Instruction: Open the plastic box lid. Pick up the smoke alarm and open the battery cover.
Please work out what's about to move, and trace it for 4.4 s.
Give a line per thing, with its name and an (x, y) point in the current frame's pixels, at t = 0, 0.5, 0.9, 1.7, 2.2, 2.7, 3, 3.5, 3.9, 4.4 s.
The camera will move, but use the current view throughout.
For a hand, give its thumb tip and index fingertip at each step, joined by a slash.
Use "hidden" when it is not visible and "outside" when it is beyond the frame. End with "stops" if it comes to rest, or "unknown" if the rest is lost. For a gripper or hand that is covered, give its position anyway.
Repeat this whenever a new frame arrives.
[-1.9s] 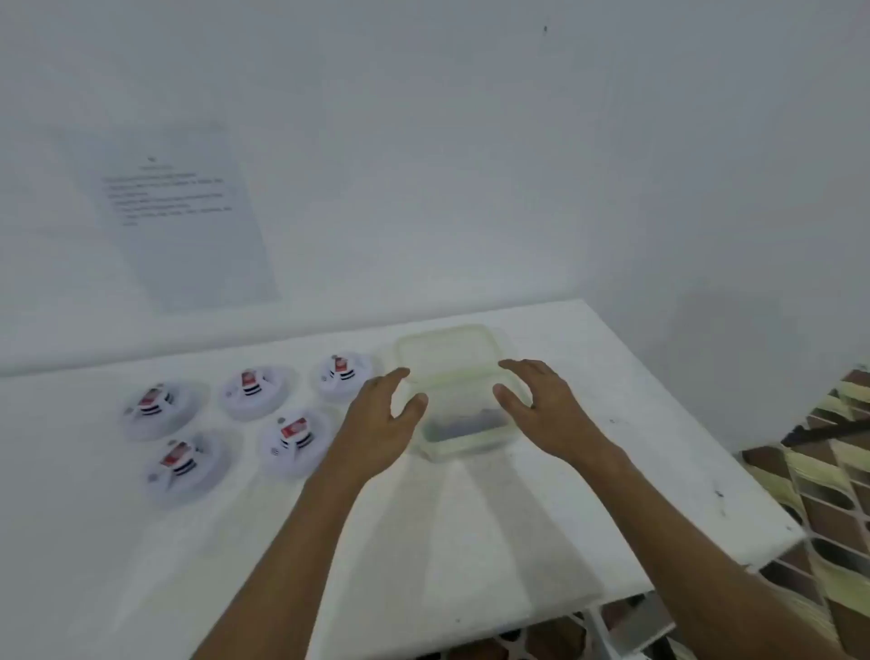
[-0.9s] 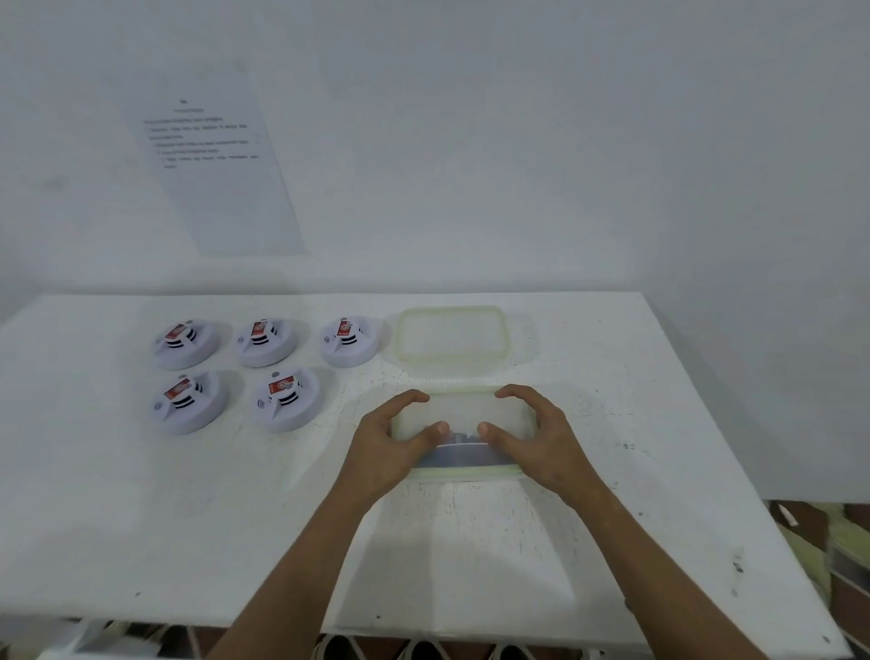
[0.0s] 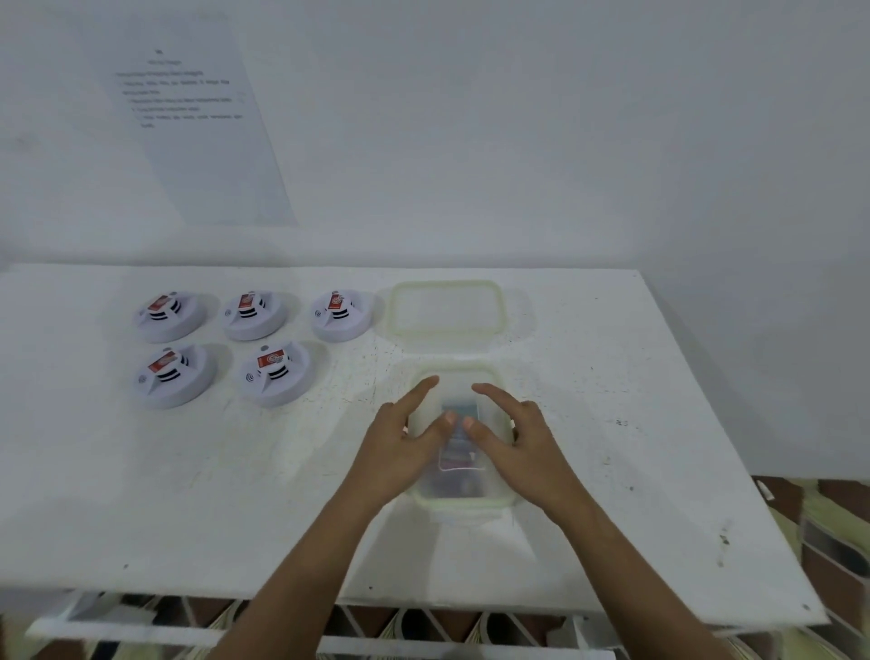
green-rimmed plastic lid: (461, 435) (459, 432) (459, 435) (451, 378) (468, 456) (461, 480) (462, 489) stops
clear plastic box of batteries: (461, 446) (460, 442) (454, 448) (455, 389) stops
green-rimmed plastic lid: (446, 309) (446, 309) (446, 309) (446, 309) (446, 309) (446, 309) (446, 309) (446, 307) (453, 295) (458, 289)
clear plastic box: (446, 323) (446, 323) (446, 323) (446, 323) (446, 323) (446, 323) (446, 323) (446, 321) (452, 309) (458, 303)
left hand: (453, 407)/(440, 372) (448, 407)/(440, 377) (428, 388)/(428, 360) (415, 359)/(400, 342) (442, 474)/(408, 415) (431, 498)/(405, 454) (414, 383)/(393, 349) (420, 296)/(402, 282) (436, 284)/(423, 268) (456, 302)/(432, 262)
right hand: (466, 415)/(469, 382) (456, 411)/(460, 376) (455, 410)/(449, 373) (489, 366)/(506, 336) (517, 472)/(534, 409) (498, 503)/(518, 462) (496, 409)/(515, 362) (473, 298)/(484, 283) (471, 287)/(484, 274) (470, 285)/(478, 261)

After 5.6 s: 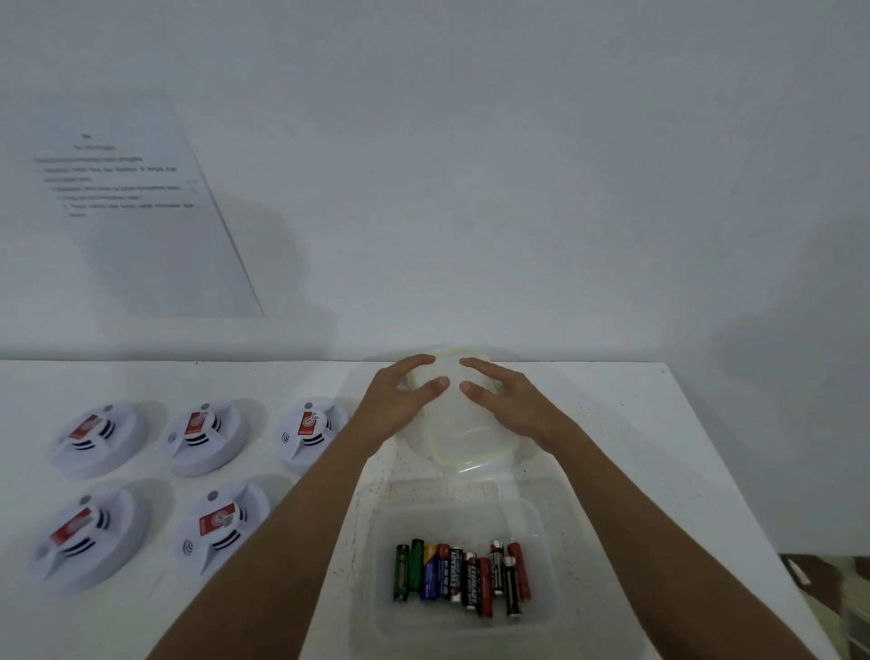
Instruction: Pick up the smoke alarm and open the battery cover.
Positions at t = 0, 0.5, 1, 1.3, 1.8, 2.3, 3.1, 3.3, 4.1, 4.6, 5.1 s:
green-rimmed plastic lid: (459, 406) (453, 413) (455, 393) (479, 564) outside outside stops
left hand: (448, 374)/(439, 355) (418, 382)/(406, 359) (430, 386)/(402, 345) (443, 577)/(398, 489) outside outside/(395, 621) (426, 474)/(404, 445) (428, 539)/(404, 483) (405, 510)/(402, 486) (405, 513)/(397, 486) (368, 499)/(352, 448)
right hand: (460, 379)/(455, 358) (472, 408)/(481, 375) (498, 372)/(516, 336) (526, 549)/(554, 461) outside outside/(550, 617) (488, 480)/(500, 448) (486, 524)/(497, 479) (503, 515)/(505, 493) (501, 513)/(505, 492) (446, 498)/(461, 429)

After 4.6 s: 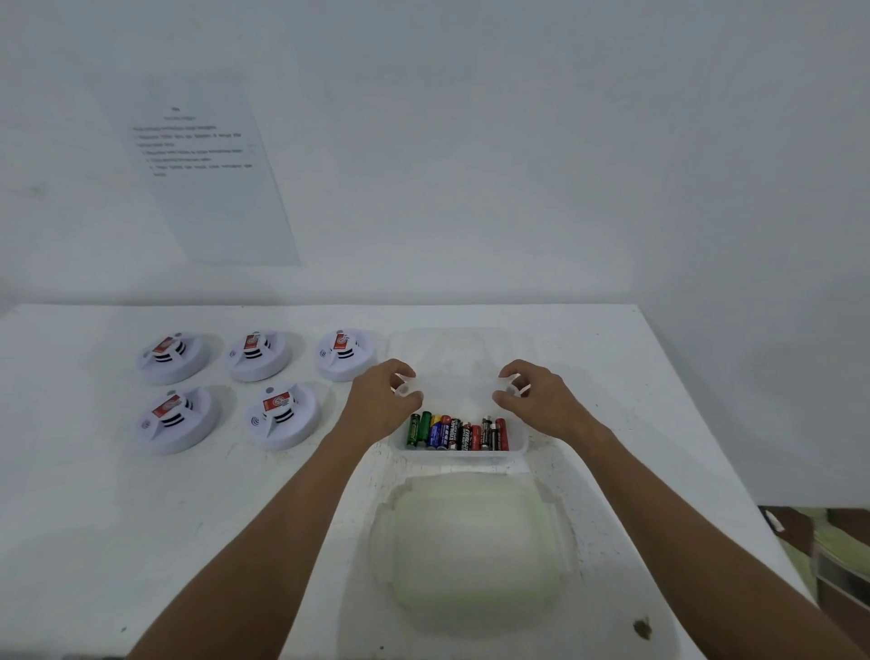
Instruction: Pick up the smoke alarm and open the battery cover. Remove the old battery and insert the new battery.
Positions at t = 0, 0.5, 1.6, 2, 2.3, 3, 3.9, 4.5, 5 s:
white round smoke alarm: (281, 415) (281, 415) (284, 414) (293, 403) (272, 397) (245, 413) (363, 386) (438, 386) (503, 381)
white battery cover plate: hidden hidden hidden hidden (188, 390) (158, 408) (237, 389) (296, 447) (329, 421)
blue and yellow battery: hidden hidden hidden hidden hidden hidden (316, 378) (403, 378) (479, 374)
blue and yellow battery: hidden hidden hidden hidden hidden hidden (340, 382) (420, 382) (488, 377)
left hand: (421, 392)/(414, 376) (396, 367)/(382, 339) (261, 454)/(266, 416) (247, 421)/(253, 369) (234, 419)/(250, 365) (209, 436)/(213, 384) (259, 433)/(255, 393) (354, 420)/(352, 384) (479, 396)/(484, 363)
right hand: (494, 392)/(497, 381) (452, 368)/(463, 326) (265, 458)/(290, 413) (277, 446)/(278, 366) (247, 448)/(253, 361) (227, 466)/(233, 375) (352, 438)/(348, 353) (436, 438)/(427, 352) (508, 428)/(492, 348)

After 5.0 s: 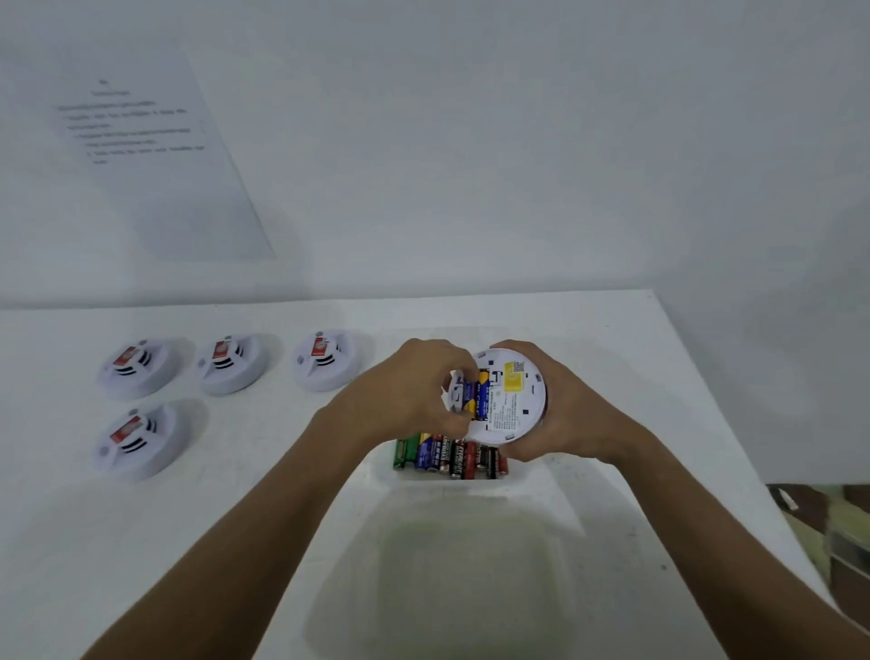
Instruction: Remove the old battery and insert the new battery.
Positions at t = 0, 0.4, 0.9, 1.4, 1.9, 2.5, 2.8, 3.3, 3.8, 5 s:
white round smoke alarm: (500, 396) (513, 382) (498, 347) (508, 343) (509, 343) (492, 347) (481, 349) (475, 343) (507, 340) (575, 421)
blue and yellow battery: (470, 395) (484, 381) (448, 324) (411, 368) (407, 376) stops
blue and yellow battery: (483, 395) (497, 381) (485, 343) (493, 337) (496, 338) (475, 341) (463, 345) (453, 329) (420, 352) (418, 373)
black battery: hidden hidden (491, 458) (491, 458) (491, 458) (491, 458) (491, 458) (491, 458) (491, 458) (487, 438)
left hand: (472, 419)/(478, 377) (480, 394)/(492, 354) (438, 331)/(436, 323) (420, 351)/(423, 348) (409, 353)/(416, 350) (474, 355)/(476, 319) (464, 362)/(464, 328) (466, 327)/(449, 314) (434, 351)/(427, 338) (506, 450)/(499, 443)
right hand: (506, 455)/(487, 360) (520, 438)/(498, 350) (499, 399)/(489, 319) (509, 395)/(499, 313) (510, 396)/(498, 313) (493, 400)/(478, 314) (483, 400)/(466, 317) (475, 391)/(461, 311) (506, 391)/(498, 311) (573, 484)/(564, 380)

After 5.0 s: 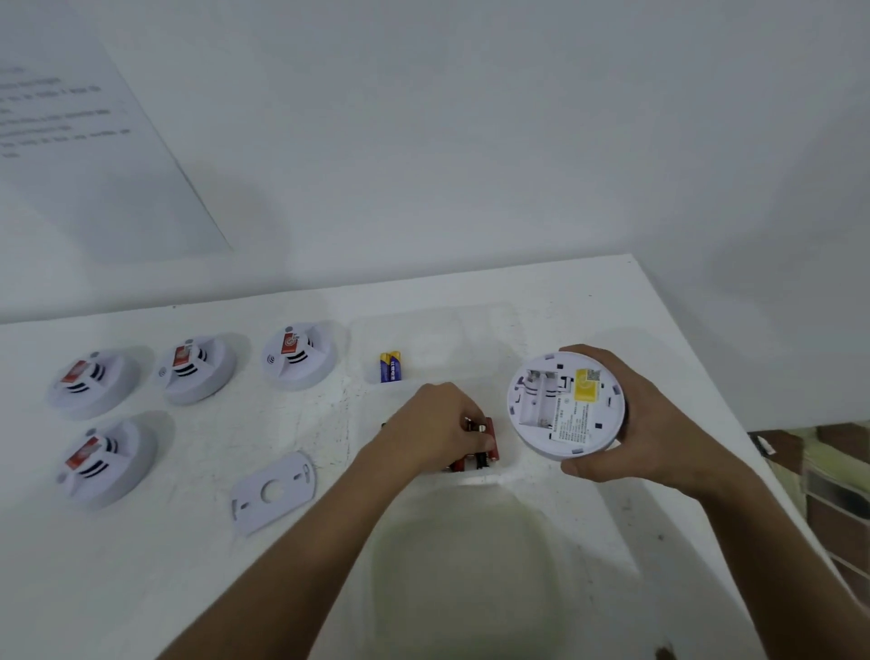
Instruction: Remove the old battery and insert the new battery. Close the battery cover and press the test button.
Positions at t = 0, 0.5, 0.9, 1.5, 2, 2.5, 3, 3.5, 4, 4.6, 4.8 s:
white round smoke alarm: (565, 404) (554, 419) (534, 419) (530, 403) (565, 394) (556, 398) (440, 395) (331, 418) (304, 425) (299, 435) (300, 432)
white battery cover plate: (272, 491) (272, 491) (272, 491) (272, 491) (272, 491) (272, 491) (272, 491) (272, 491) (272, 491) (232, 470) (209, 423)
black battery: (474, 426) (477, 368) (511, 422) (508, 406) (548, 391) (538, 394) (421, 401) (309, 417) (282, 425) (275, 435) (274, 439)
black battery: (472, 438) (472, 438) (472, 438) (472, 438) (472, 438) (472, 433) (401, 411) (297, 415) (288, 419) (282, 429) (279, 444)
left hand: (495, 437)/(488, 430) (482, 359)/(477, 345) (515, 394)/(512, 373) (506, 463)/(514, 371) (483, 442)/(478, 392) (474, 422)/(469, 410) (396, 413)/(393, 395) (284, 452)/(267, 360) (241, 476)/(235, 416) (222, 515)/(220, 478) (189, 477)/(199, 411)
right hand: (567, 472)/(551, 361) (554, 485)/(539, 372) (533, 485)/(513, 368) (532, 469)/(506, 361) (568, 461)/(551, 355) (558, 463)/(539, 356) (444, 461)/(422, 355) (336, 484)/(321, 373) (304, 494)/(297, 381) (305, 501)/(284, 394) (298, 501)/(288, 390)

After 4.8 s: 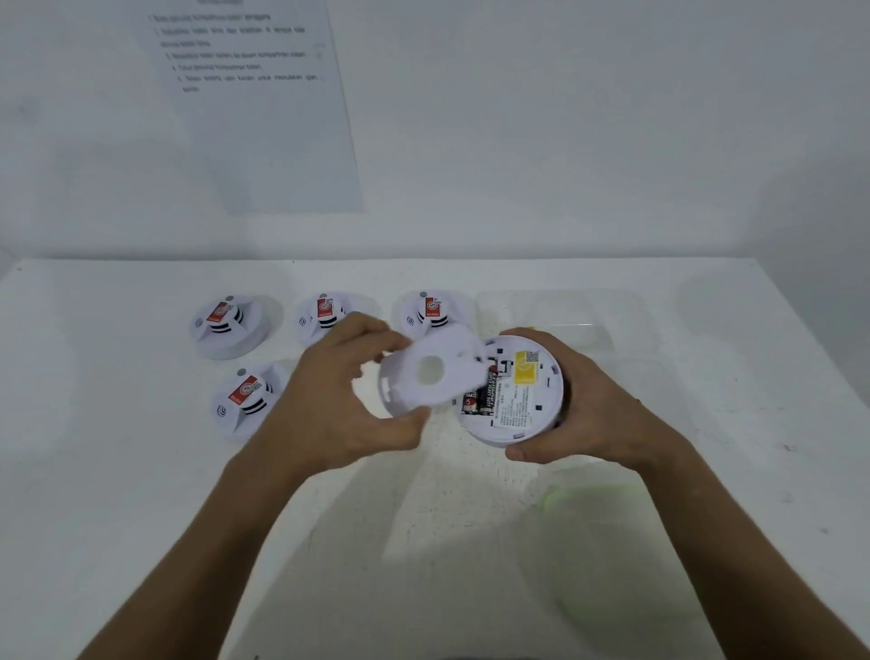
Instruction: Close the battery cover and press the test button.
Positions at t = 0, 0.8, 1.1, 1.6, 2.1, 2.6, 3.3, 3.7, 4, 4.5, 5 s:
white round smoke alarm: (510, 389) (488, 399) (491, 394) (484, 402) (466, 398) (452, 403) (442, 405) (442, 403) (440, 404) (431, 404) (419, 398)
white battery cover plate: (431, 370) (483, 394) (487, 390) (496, 399) hidden hidden hidden hidden hidden hidden hidden
left hand: (426, 419)/(417, 358) (476, 437)/(480, 358) (458, 434)/(472, 354) (455, 418)/(457, 324) (460, 465)/(456, 350) (444, 466)/(439, 356) (438, 464)/(432, 350) (437, 463)/(429, 348) (433, 459)/(426, 356) (422, 464)/(411, 358) (413, 453)/(402, 352)
right hand: (511, 455)/(493, 347) (491, 457)/(475, 350) (496, 457)/(477, 347) (490, 465)/(475, 343) (474, 463)/(468, 347) (458, 469)/(457, 349) (451, 472)/(444, 355) (450, 463)/(446, 350) (444, 466)/(442, 354) (438, 468)/(434, 354) (429, 460)/(421, 351)

